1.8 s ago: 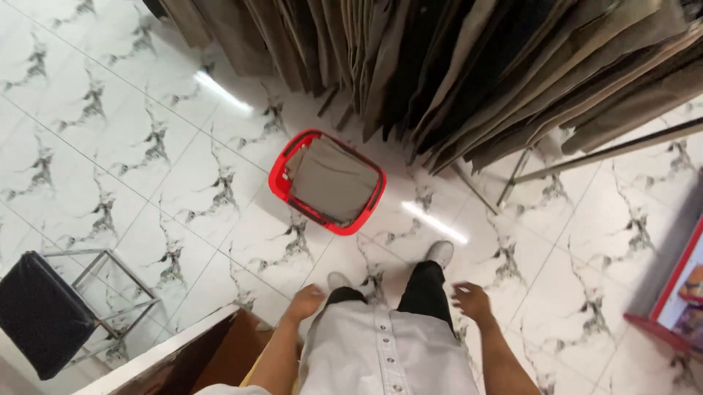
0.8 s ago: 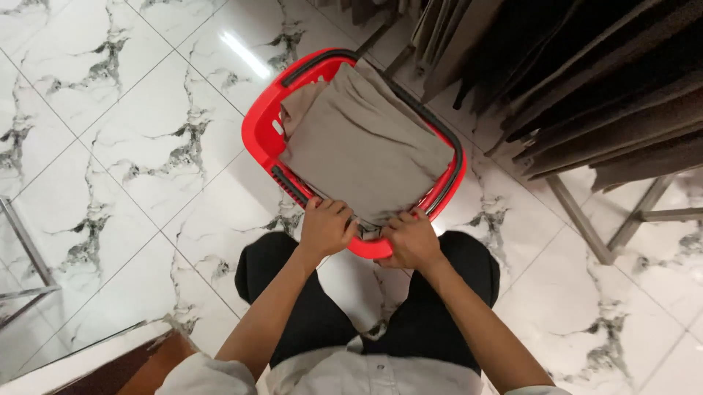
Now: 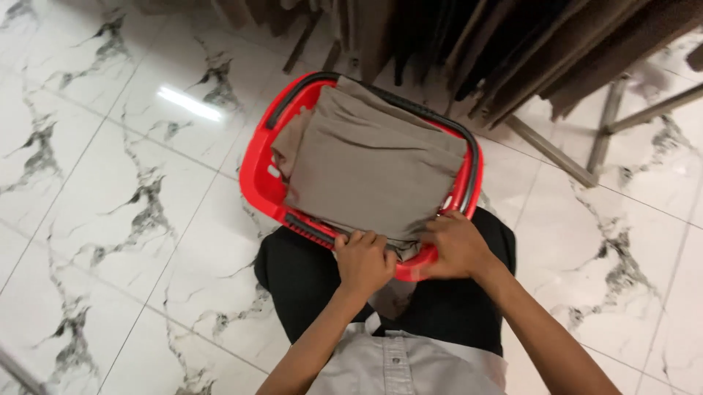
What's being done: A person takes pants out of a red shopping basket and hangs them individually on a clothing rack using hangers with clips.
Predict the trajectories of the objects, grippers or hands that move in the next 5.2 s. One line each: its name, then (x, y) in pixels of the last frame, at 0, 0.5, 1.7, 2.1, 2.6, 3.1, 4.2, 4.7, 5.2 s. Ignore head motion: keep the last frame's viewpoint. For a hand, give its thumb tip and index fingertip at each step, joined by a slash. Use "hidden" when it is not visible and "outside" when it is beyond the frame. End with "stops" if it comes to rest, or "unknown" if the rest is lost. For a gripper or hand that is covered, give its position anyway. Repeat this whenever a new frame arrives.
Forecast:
gray pants with tags: (371, 165) (378, 164) (424, 112) (373, 182) (364, 173) (346, 169) (349, 175) (343, 165) (345, 161)
left hand: (383, 251)/(381, 254) (436, 225)/(434, 181) (319, 147)/(338, 89) (361, 226)/(361, 178) (406, 224)/(411, 181) (256, 147)/(240, 126) (330, 181)/(319, 153) (362, 225)/(367, 199) (346, 199)/(348, 183)
right hand: (413, 276)/(429, 248) (436, 196)/(438, 193) (501, 162)/(462, 150) (422, 211)/(442, 164) (421, 224)/(408, 195) (414, 212)/(419, 190) (416, 217)/(421, 200) (390, 215)/(397, 188) (389, 191)/(419, 156)

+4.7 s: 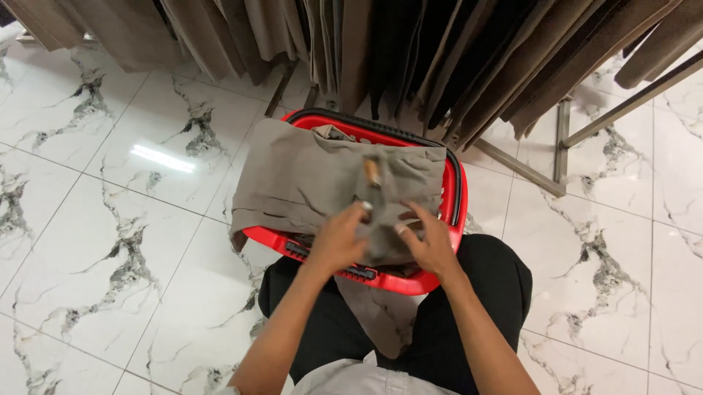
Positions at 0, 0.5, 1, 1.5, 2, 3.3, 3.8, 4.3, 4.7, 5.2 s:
gray pants with tags: (346, 187) (346, 183) (343, 182) (343, 184) (341, 182) (344, 183) (347, 180) (375, 181) (356, 182) (373, 160)
left hand: (369, 243)/(371, 217) (351, 219)/(350, 204) (371, 226)/(343, 193) (347, 207)/(336, 188) (346, 206)/(347, 195) (389, 251)/(361, 198) (377, 248)/(374, 212) (375, 239)/(370, 223) (379, 245)/(374, 232) (352, 247)/(352, 252)
right hand: (396, 229)/(398, 204) (392, 207)/(416, 172) (389, 221)/(388, 203) (398, 222)/(391, 215) (394, 228)/(389, 220) (375, 232)/(377, 224) (399, 215)/(402, 213) (435, 205)/(442, 195) (388, 215)/(399, 194) (425, 201)/(424, 192)

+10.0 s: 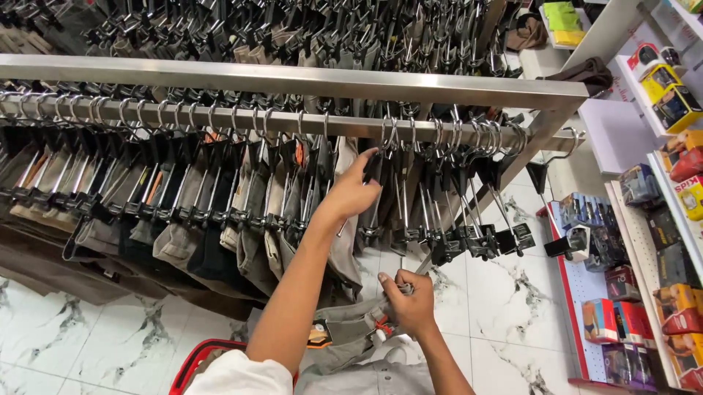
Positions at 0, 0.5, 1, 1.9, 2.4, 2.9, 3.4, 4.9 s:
gray pants with tags: (349, 334) (351, 341) (354, 345) (359, 348) (362, 346) (363, 343) (364, 348) (353, 381)
black and metal clip hanger: (371, 173) (366, 167) (362, 169) (374, 172) (366, 175) (366, 180) (366, 180) (355, 264)
left hand: (372, 184)/(378, 149) (370, 164)/(368, 141) (357, 165)/(356, 145) (365, 183)/(366, 146) (364, 174)/(357, 147) (364, 184)/(357, 160) (365, 187)/(346, 164) (368, 288)/(359, 258)
right hand: (382, 275)/(409, 296) (377, 283)/(406, 303) (379, 286)/(407, 306) (382, 293)/(409, 314) (383, 288)/(411, 308) (381, 291)/(402, 311) (382, 293)/(403, 313) (360, 332)/(375, 306)

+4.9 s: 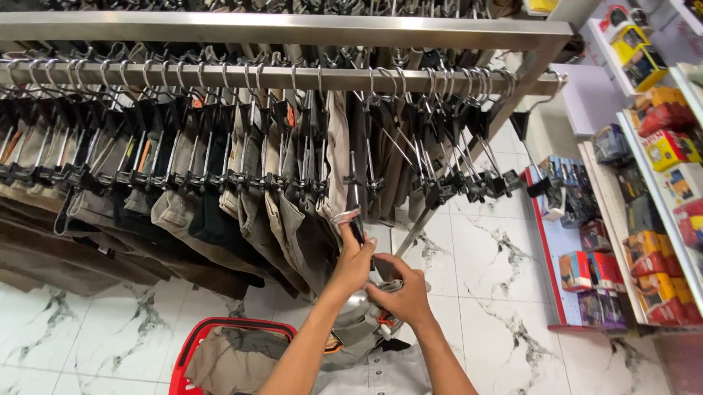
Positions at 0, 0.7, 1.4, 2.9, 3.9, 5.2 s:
gray pants with tags: (360, 327) outside outside outside outside outside
black and metal clip hanger: (355, 219) (372, 282) outside outside outside outside
left hand: (369, 241)/(358, 215) (395, 300)/(372, 267) outside/(466, 391) outside outside outside
right hand: (363, 284)/(376, 258) (405, 339)/(400, 341) outside outside outside outside

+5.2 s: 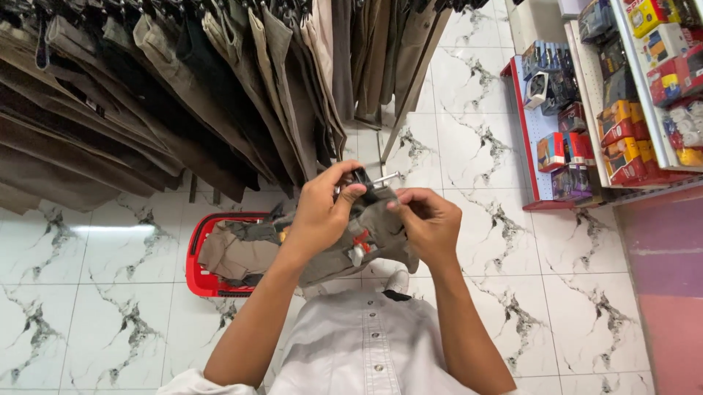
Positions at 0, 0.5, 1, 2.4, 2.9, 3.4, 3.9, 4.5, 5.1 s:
gray pants with tags: (360, 239) (342, 279) (336, 259) (355, 246) (351, 250) (351, 252) (355, 242) (353, 242) (361, 223)
black and metal clip hanger: (330, 200) (326, 237) (330, 223) (308, 223) (306, 224) (309, 224) (301, 222) (305, 206) (359, 179)
left hand: (366, 183)/(362, 167) (360, 238)/(360, 212) (366, 225)/(369, 198) (360, 205)/(352, 191) (358, 207)/(352, 194) (358, 201)/(349, 189) (362, 199)/(351, 187) (362, 203)/(355, 177) (309, 220)/(290, 193)
right hand: (388, 201)/(399, 202) (381, 232)/(390, 232) (378, 218)/(385, 217) (372, 205)/(373, 204) (370, 212)/(370, 211) (365, 199)/(370, 197) (368, 197)/(373, 199) (354, 209)/(364, 180) (414, 195)/(437, 165)

